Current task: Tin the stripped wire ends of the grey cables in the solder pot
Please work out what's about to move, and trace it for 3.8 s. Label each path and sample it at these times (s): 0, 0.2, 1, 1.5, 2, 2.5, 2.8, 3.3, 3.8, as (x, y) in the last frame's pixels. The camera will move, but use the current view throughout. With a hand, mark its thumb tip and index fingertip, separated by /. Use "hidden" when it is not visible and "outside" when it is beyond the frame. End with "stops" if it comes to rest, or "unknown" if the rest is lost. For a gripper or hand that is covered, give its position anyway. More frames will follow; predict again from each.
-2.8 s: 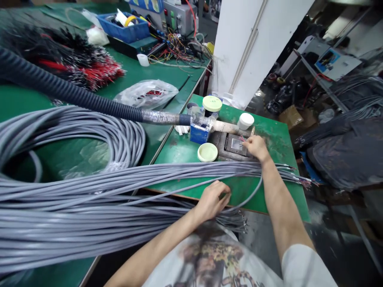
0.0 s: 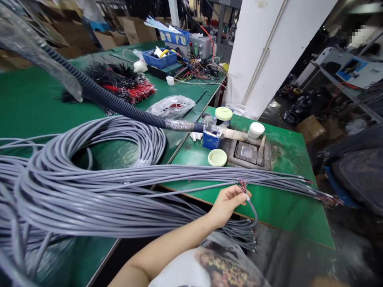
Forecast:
grey multi-core cable: (254, 210) (249, 207) (246, 214) (248, 226) (246, 230) (240, 228) (240, 228) (242, 233) (242, 226)
left hand: (247, 196)/(247, 198) (246, 199)/(246, 199) (243, 201)/(247, 193) (250, 217)/(250, 214) (249, 219)/(251, 222) (246, 214)/(247, 220) (246, 214)/(247, 215) (248, 216)/(248, 217) (244, 210)/(244, 209)

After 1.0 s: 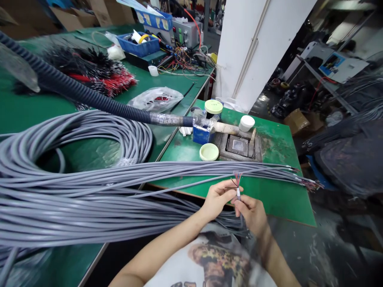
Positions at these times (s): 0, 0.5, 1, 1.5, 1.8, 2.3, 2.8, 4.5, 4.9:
grey multi-core cable: (239, 204) (242, 215) (240, 218) (234, 217) (235, 217) (237, 221) (236, 215) (238, 214) (234, 213)
left hand: (236, 192)/(240, 184) (243, 206)/(243, 203) (243, 208)/(245, 211) (240, 204)/(241, 209) (239, 203)/(240, 205) (242, 206)/(241, 207) (238, 200)/(238, 199) (238, 201)/(239, 201) (234, 198)/(234, 198)
right hand: (236, 201)/(237, 215) (247, 186)/(245, 195) (239, 200)/(233, 200) (241, 185)/(243, 192) (253, 189)/(252, 189) (264, 179)/(263, 186) (238, 188)/(236, 194) (234, 185)/(234, 191) (245, 176)/(244, 181)

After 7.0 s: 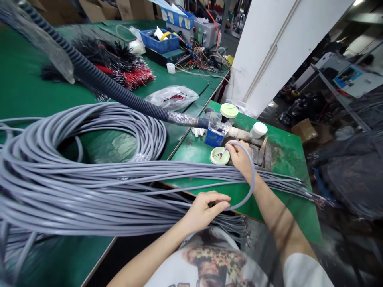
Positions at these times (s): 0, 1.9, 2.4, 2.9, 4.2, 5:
grey multi-core cable: (251, 188) (285, 209) (265, 230) (263, 231) (255, 225) hidden
left hand: (229, 203)/(232, 202) (243, 197)/(247, 193) (257, 218)/(258, 221) (249, 212)/(248, 214) (246, 200)/(245, 202) (251, 193)/(253, 183)
right hand: (227, 145)/(225, 147) (268, 196)/(266, 185) (257, 226)/(253, 225) (252, 226)/(249, 226) (251, 220)/(251, 233) (279, 263)/(286, 283)

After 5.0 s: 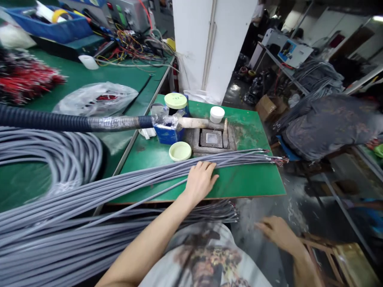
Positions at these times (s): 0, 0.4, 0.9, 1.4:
grey multi-core cable: (165, 191) (242, 195) (226, 204) (226, 200)
left hand: (218, 175)/(219, 165) (224, 204)/(229, 200) (218, 190)/(217, 193) (213, 185)/(213, 185)
right hand: (256, 222)/(263, 234) (269, 167)/(261, 160) (222, 209)/(216, 207) (221, 201)/(219, 208)

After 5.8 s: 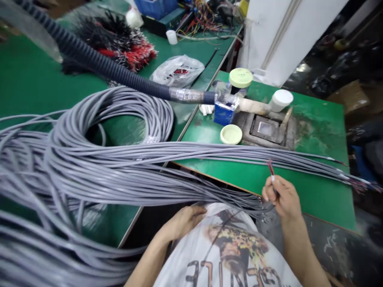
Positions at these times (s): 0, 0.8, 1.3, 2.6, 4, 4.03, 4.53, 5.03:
grey multi-core cable: (276, 191) (279, 206) (276, 205) (279, 206) (271, 203) (271, 203) (275, 214) (284, 215)
left hand: (210, 217)/(215, 216) (269, 185)/(270, 184) (274, 182)/(268, 183) (273, 179)/(270, 180) (269, 179)/(263, 181) (268, 179)/(262, 181) (271, 188)/(263, 192) (251, 174)/(246, 177)
right hand: (274, 180)/(268, 184) (280, 193)/(270, 200) (278, 193)/(269, 201) (279, 195)/(272, 203) (272, 189)/(263, 197) (272, 189)/(263, 197) (270, 188)/(265, 184) (282, 189)/(278, 196)

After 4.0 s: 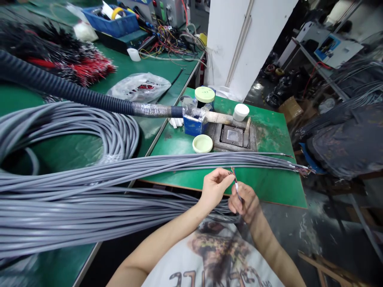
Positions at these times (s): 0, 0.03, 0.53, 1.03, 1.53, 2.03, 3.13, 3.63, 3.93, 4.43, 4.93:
grey multi-core cable: (239, 197) (239, 197) (243, 206) (250, 205) (238, 204) (238, 201) (234, 183) (242, 177) (249, 175) (247, 175) (241, 179)
left hand: (235, 176)/(231, 180) (234, 176)/(230, 180) (237, 184)/(232, 189) (220, 175)/(216, 179) (231, 184)/(229, 186) (231, 183)/(228, 185) (215, 180)/(213, 183) stops
right hand: (239, 185)/(234, 194) (239, 185)/(233, 194) (238, 185)/(234, 182) (247, 183)/(245, 190) (236, 184)/(233, 189) (235, 184)/(232, 185) (204, 139)/(207, 141) (221, 132)/(225, 136) (243, 132)/(245, 136) (239, 133)/(241, 136) (214, 133)/(218, 138)

